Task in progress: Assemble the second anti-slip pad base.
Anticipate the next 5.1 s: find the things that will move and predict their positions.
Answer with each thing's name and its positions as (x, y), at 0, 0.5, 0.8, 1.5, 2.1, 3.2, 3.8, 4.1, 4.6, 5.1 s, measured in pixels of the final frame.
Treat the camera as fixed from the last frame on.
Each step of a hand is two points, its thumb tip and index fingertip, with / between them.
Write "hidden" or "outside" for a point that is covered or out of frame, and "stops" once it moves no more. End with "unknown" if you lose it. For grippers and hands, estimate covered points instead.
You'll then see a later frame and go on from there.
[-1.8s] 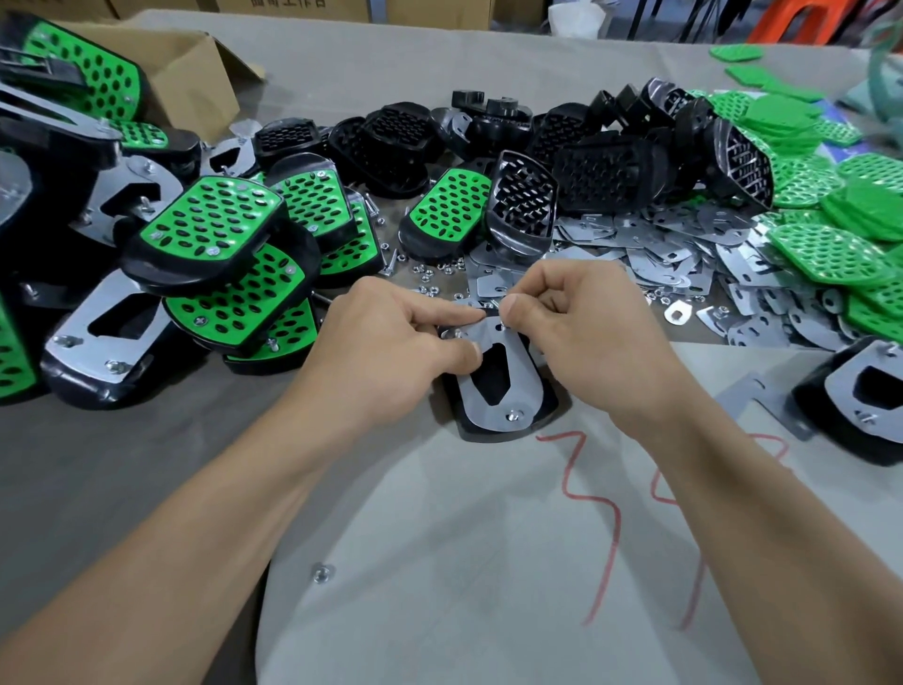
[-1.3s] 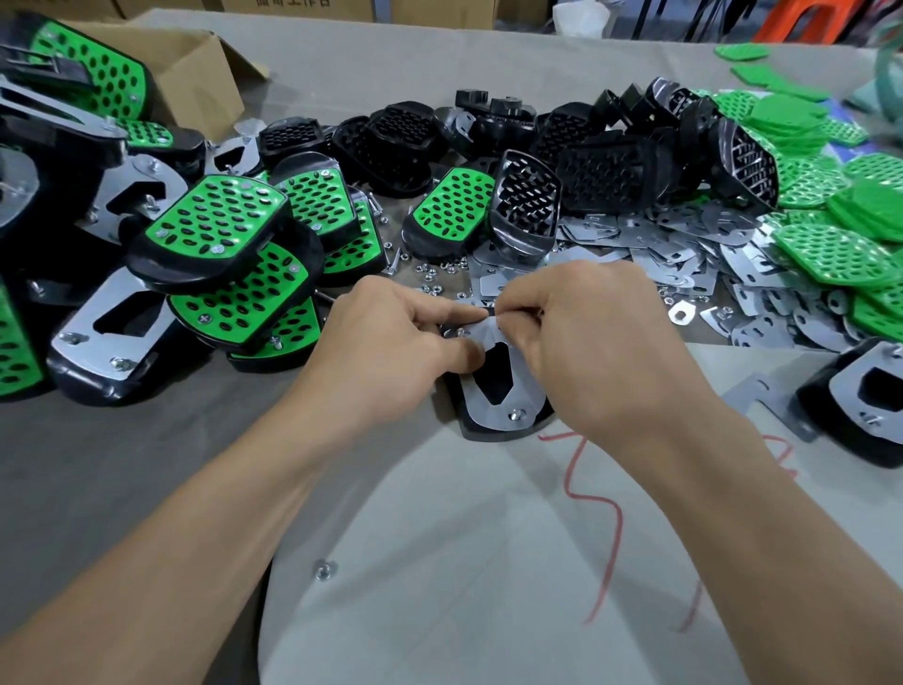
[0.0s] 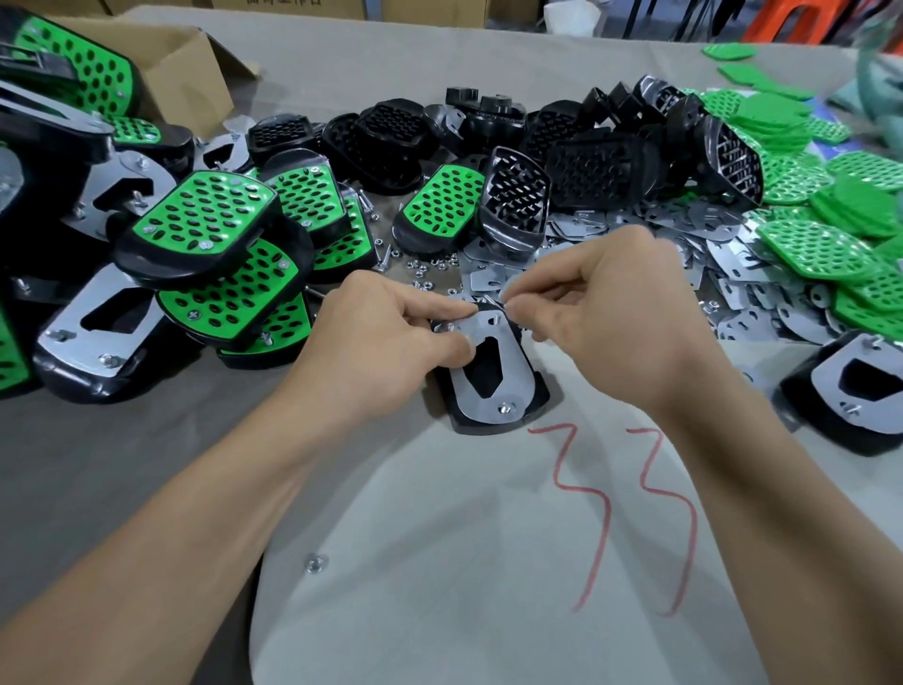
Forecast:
right hand: (513, 300)/(506, 303) (487, 307)/(500, 312) (482, 280)/(535, 319) (528, 251)/(518, 320) (518, 252)/(511, 322) (522, 294)/(518, 316) (507, 311)/(509, 316) (501, 301)/(523, 327) (513, 309)/(512, 326) (522, 325)/(510, 328)

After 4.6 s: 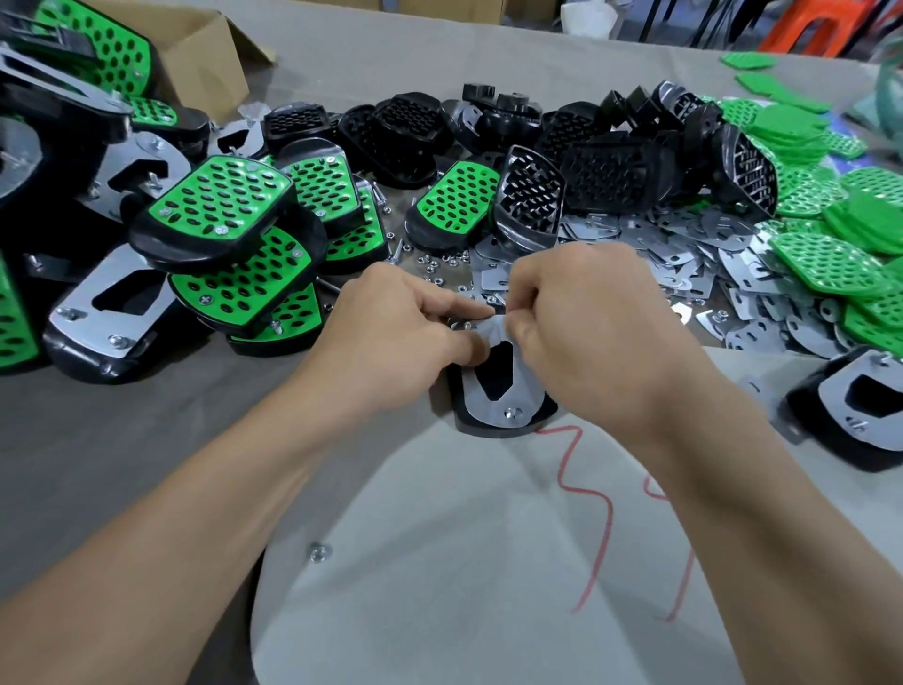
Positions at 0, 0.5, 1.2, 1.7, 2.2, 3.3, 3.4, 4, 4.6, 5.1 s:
black pad base with silver metal plate: (501, 374) (501, 374) (500, 375) (501, 375) (498, 375) (488, 400) stops
small silver nut: hidden hidden hidden (516, 325) hidden (517, 349) stops
left hand: (490, 342)/(498, 309) (488, 343)/(496, 310) (490, 342)/(494, 309) (491, 344)/(500, 308) (488, 340)/(493, 306) (481, 371)/(502, 332) (479, 370)/(503, 334) (484, 368)/(510, 331) stops
right hand: (525, 309)/(523, 325) (533, 325)/(522, 327) (522, 313)/(529, 326) (532, 318)/(521, 325) (519, 324)/(530, 329) (524, 352)/(523, 353) (527, 347)/(532, 358) (528, 344)/(517, 349) (579, 305)/(538, 313) (560, 396)/(511, 342)

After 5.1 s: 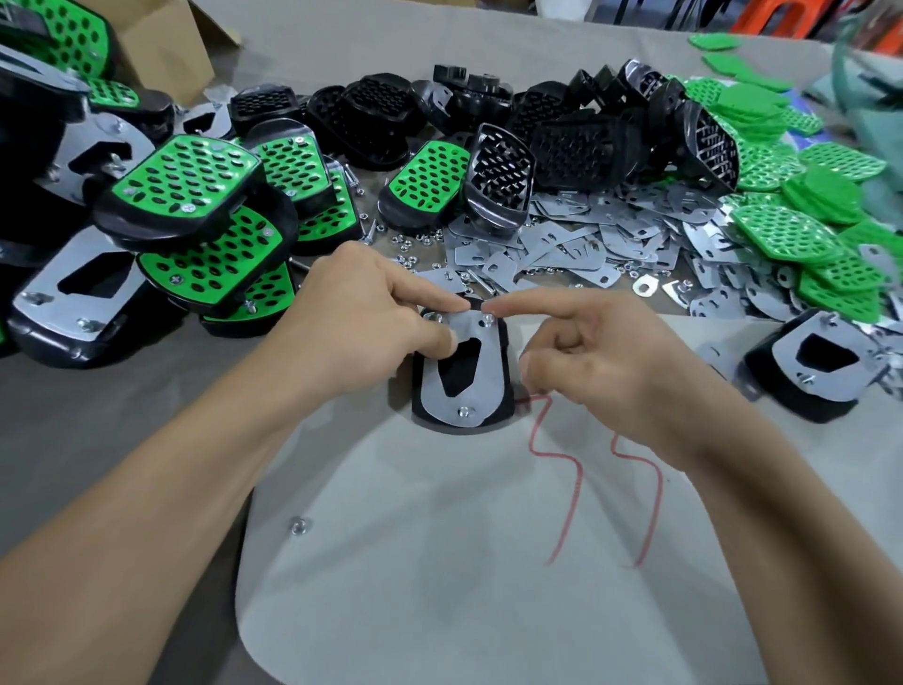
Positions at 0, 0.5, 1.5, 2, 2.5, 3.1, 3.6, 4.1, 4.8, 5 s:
right hand: (532, 365)/(483, 314) (519, 384)/(475, 305) (521, 366)/(512, 357) (504, 357)/(517, 359) (520, 328)/(526, 339) (507, 349)/(491, 333) (504, 317)/(482, 320) (501, 300)/(495, 309) (479, 333)/(487, 320) (508, 309)/(470, 329)

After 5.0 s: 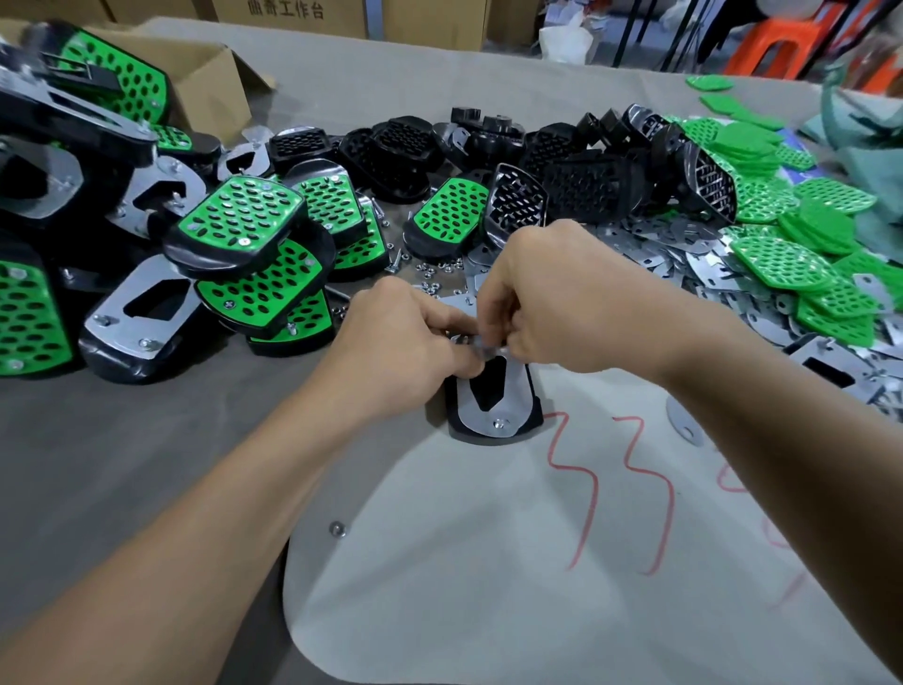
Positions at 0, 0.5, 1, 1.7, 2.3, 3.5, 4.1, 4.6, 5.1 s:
left hand: (485, 357)/(497, 327) (480, 356)/(491, 330) (482, 358)/(492, 327) (484, 354)/(493, 324) (485, 356)/(496, 326) (512, 345)/(499, 337) (522, 331)/(532, 325) (528, 339)/(555, 277) (471, 322)/(537, 273)
right hand: (528, 330)/(494, 349) (485, 322)/(524, 310) (558, 312)/(499, 332) (551, 345)/(496, 336) (530, 348)/(523, 338) (515, 361)/(542, 363) (512, 353)/(536, 362) (510, 356)/(544, 365) (514, 358)/(535, 361)

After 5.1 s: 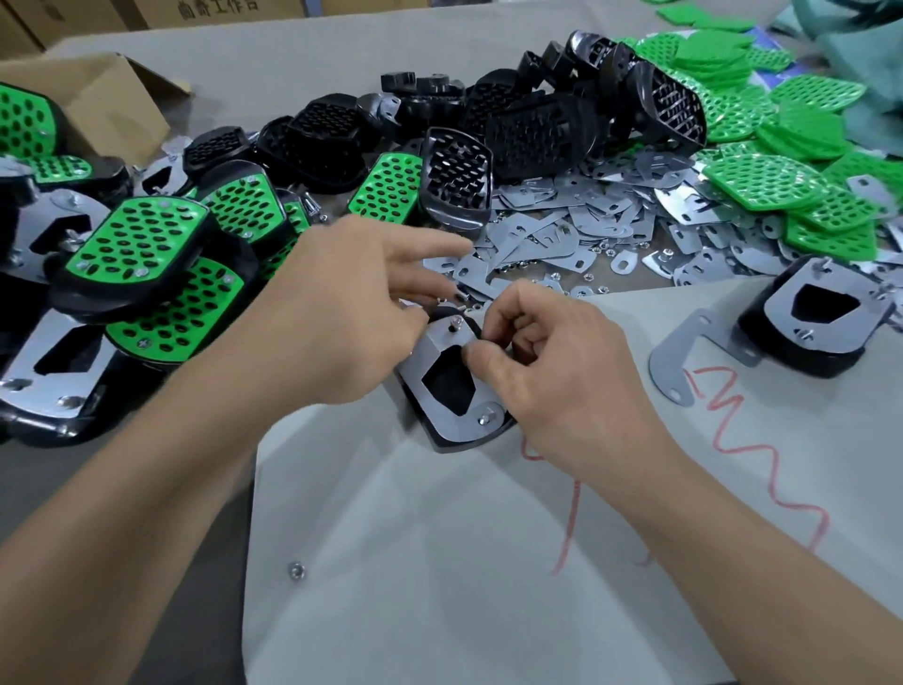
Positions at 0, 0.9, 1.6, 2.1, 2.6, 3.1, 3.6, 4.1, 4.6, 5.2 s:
left hand: (415, 315)/(477, 247) (445, 320)/(431, 248) (446, 316)/(441, 265) (442, 315)/(441, 275) (438, 312)/(439, 271) (439, 312)/(443, 277) (438, 312)/(445, 283) stops
right hand: (468, 346)/(489, 346) (477, 318)/(452, 318) (495, 350)/(458, 332) (485, 343)/(451, 314) (469, 363)/(436, 306) (472, 366)/(435, 311) (478, 367)/(457, 347) (478, 366)/(456, 338) (468, 360)/(470, 347) (471, 355)/(477, 349)

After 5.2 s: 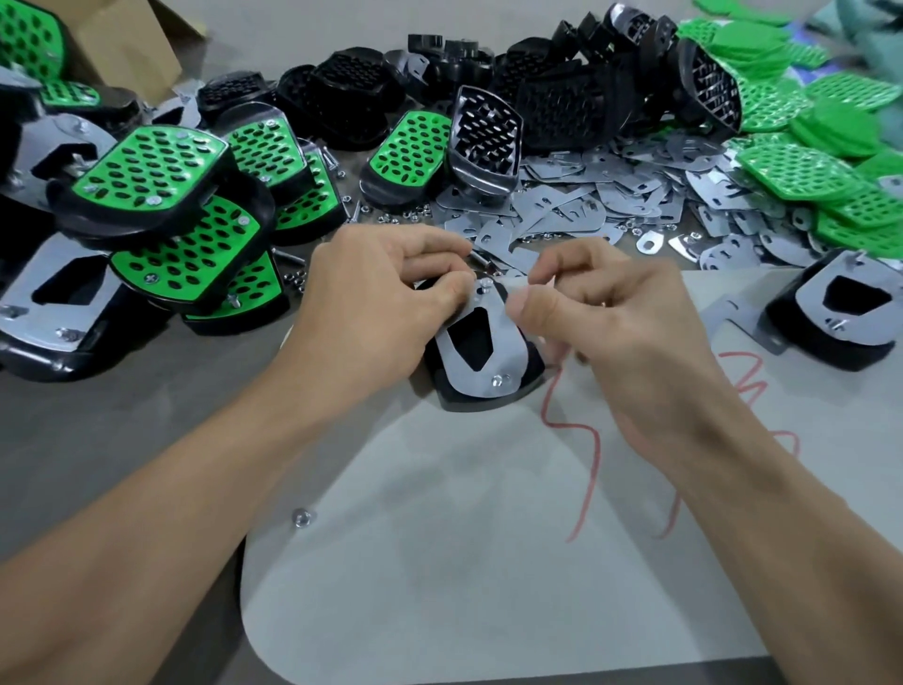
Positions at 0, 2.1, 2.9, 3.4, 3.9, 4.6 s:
left hand: (460, 274)/(473, 249) (481, 270)/(530, 251) (476, 262)/(507, 232) (504, 255)/(463, 275) (470, 269)/(520, 259) (471, 273)/(513, 248)
right hand: (498, 314)/(502, 310) (489, 310)/(487, 269) (494, 309)/(495, 255) (488, 313)/(512, 306) stops

